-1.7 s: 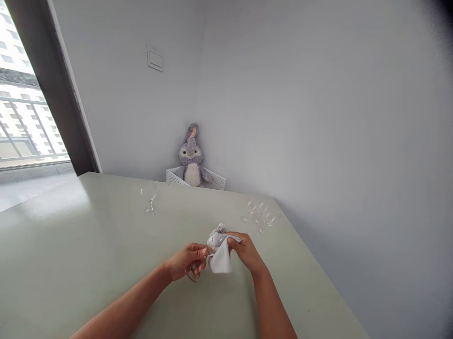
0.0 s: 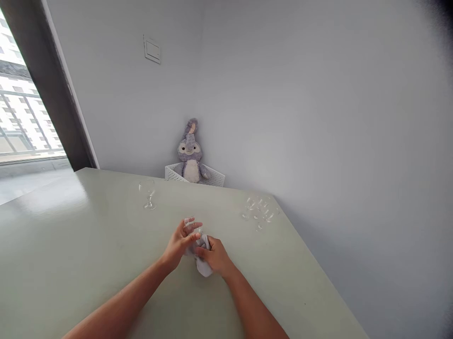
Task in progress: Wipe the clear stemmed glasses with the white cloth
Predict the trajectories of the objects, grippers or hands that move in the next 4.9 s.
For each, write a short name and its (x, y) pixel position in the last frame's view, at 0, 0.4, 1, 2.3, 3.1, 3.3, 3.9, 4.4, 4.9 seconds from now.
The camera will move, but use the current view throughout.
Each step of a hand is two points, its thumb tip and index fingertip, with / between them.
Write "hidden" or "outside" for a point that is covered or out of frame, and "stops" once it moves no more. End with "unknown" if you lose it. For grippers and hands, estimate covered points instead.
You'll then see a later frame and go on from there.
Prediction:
white cloth: (203, 256) (204, 243) (190, 271) (190, 271) (216, 245) (218, 248) (199, 243) (208, 257) (211, 258)
clear stemmed glass: (190, 233) (185, 226) (204, 241) (246, 220) (251, 216) stops
clear stemmed glass: (147, 195) (147, 195) (147, 195) (145, 196) (186, 204) (202, 223) (199, 235) (196, 252) (199, 256)
left hand: (199, 233)/(196, 221) (190, 226)/(179, 214) (207, 248)/(201, 226) (155, 202)/(133, 199) (184, 214)/(183, 204) (199, 230)/(197, 212) (196, 235)/(207, 223) (203, 249)/(198, 258) (206, 253)/(202, 265)
right hand: (196, 249)/(198, 249) (201, 239)/(199, 244) (204, 246)/(199, 242) (233, 231)/(232, 237) (225, 225)/(223, 224) (227, 225)/(225, 223) (205, 238)/(204, 243) (216, 255)/(214, 257) (220, 260)/(218, 263)

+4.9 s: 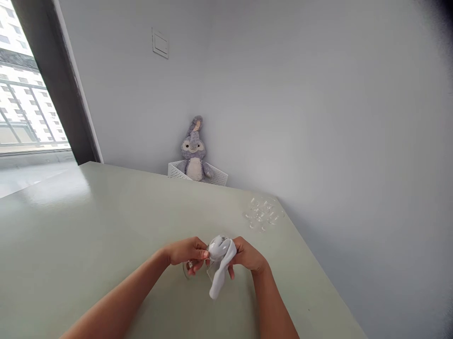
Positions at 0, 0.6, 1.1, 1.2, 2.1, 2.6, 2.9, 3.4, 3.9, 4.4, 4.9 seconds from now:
white cloth: (221, 261) (218, 246) (236, 224) (232, 223) (236, 237) (207, 236) (218, 234) (209, 243) (209, 258) (200, 243) (197, 246)
clear stemmed glass: (206, 257) (212, 241) (204, 222) (198, 216) (223, 246) (213, 222) (220, 226) (215, 224) (207, 226) (195, 219) (188, 217)
left hand: (211, 253)/(206, 265) (209, 246)/(208, 249) (199, 228)/(200, 232) (195, 224)/(196, 225) (213, 250)/(218, 241) (206, 237)/(206, 232) (211, 237)/(213, 231) (209, 233)/(206, 224) (208, 229)/(206, 216) (201, 223)/(190, 209) (191, 218)/(189, 216)
right hand: (225, 261)/(223, 264) (220, 256)/(217, 253) (237, 234)/(233, 226) (232, 233)/(230, 217) (230, 230)/(224, 235) (215, 232)/(211, 228) (219, 231)/(217, 227) (213, 235)/(208, 241) (208, 237)/(201, 247) (201, 247)/(197, 239) (196, 252)/(193, 246)

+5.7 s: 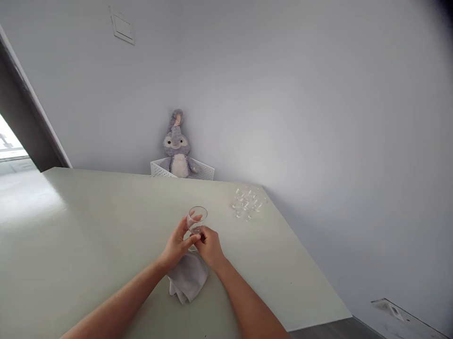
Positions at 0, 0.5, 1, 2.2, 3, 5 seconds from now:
white cloth: (188, 278) (188, 278) (188, 278) (214, 265) (203, 254) hidden
clear stemmed glass: (196, 225) (242, 212) (253, 216) stops
left hand: (198, 234)/(194, 212) (195, 231)/(194, 216) (196, 232)/(197, 221) (184, 219)/(189, 218) (195, 227)/(199, 228) (180, 228)/(176, 220)
right hand: (194, 236)/(192, 234) (236, 222)/(235, 220) (250, 223)/(250, 224) (228, 241)/(224, 247) (211, 255)/(206, 248) unknown

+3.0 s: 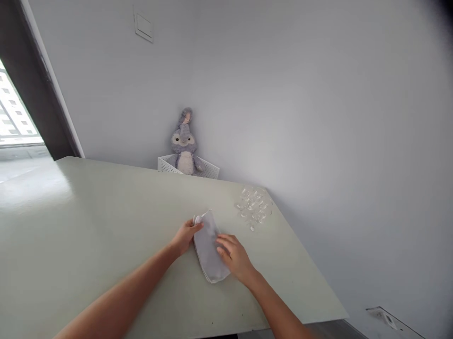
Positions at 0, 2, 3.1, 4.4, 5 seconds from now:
white cloth: (210, 248) hidden (216, 300) (193, 285) (193, 285)
clear stemmed glass: (246, 207) (246, 207) (246, 207) (244, 206) (206, 201)
clear stemmed glass: (256, 215) (256, 215) (256, 215) (214, 214) (161, 199)
left hand: (204, 222)/(206, 223) (195, 220)/(192, 212) (212, 255)/(219, 251) (213, 228)/(210, 216) (167, 205)/(166, 202)

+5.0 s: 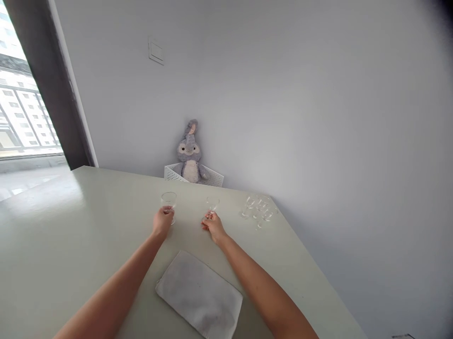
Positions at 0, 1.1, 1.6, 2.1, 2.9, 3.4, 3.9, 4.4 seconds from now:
clear stemmed glass: (212, 209) (152, 198) stops
clear stemmed glass: (168, 206) (144, 205) stops
clear stemmed glass: (248, 207) (248, 207) (250, 209) (215, 213) (138, 222) stops
clear stemmed glass: (265, 218) (265, 218) (265, 218) (265, 218) (265, 218) (265, 218) (239, 219) (172, 206)
left hand: (174, 212)/(173, 209) (147, 217)/(147, 209) (144, 218)/(135, 210) (134, 218)/(125, 212) (107, 216)/(92, 207) (109, 215)/(92, 205) (111, 218)/(99, 210) (108, 218)/(96, 211)
right hand: (204, 221)/(207, 213) (173, 213)/(175, 206) (246, 210)/(248, 209) unknown

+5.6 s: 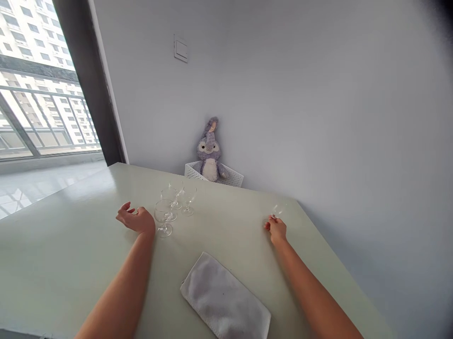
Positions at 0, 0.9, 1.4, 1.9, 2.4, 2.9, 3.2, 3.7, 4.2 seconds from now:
white cloth: (225, 299) (225, 299) (224, 301) (212, 244) (269, 209) (319, 251) (281, 274) (226, 263) (233, 248)
clear stemmed glass: (275, 216) (186, 208) stops
left hand: (140, 212)/(131, 204) (139, 212)/(130, 205) (140, 212)/(132, 205) (141, 214)/(132, 208) (144, 214)/(136, 207) (138, 216)/(130, 211) (136, 217)/(128, 211) (192, 226)/(190, 222) (182, 215)/(186, 213)
right hand: (267, 216)/(269, 218) (182, 218)/(181, 215) (215, 257)/(205, 256) (216, 263)/(211, 243) (268, 214)/(269, 208) (313, 256)/(317, 248) (285, 290)/(285, 269) (229, 286)/(224, 261) (226, 248)/(228, 235)

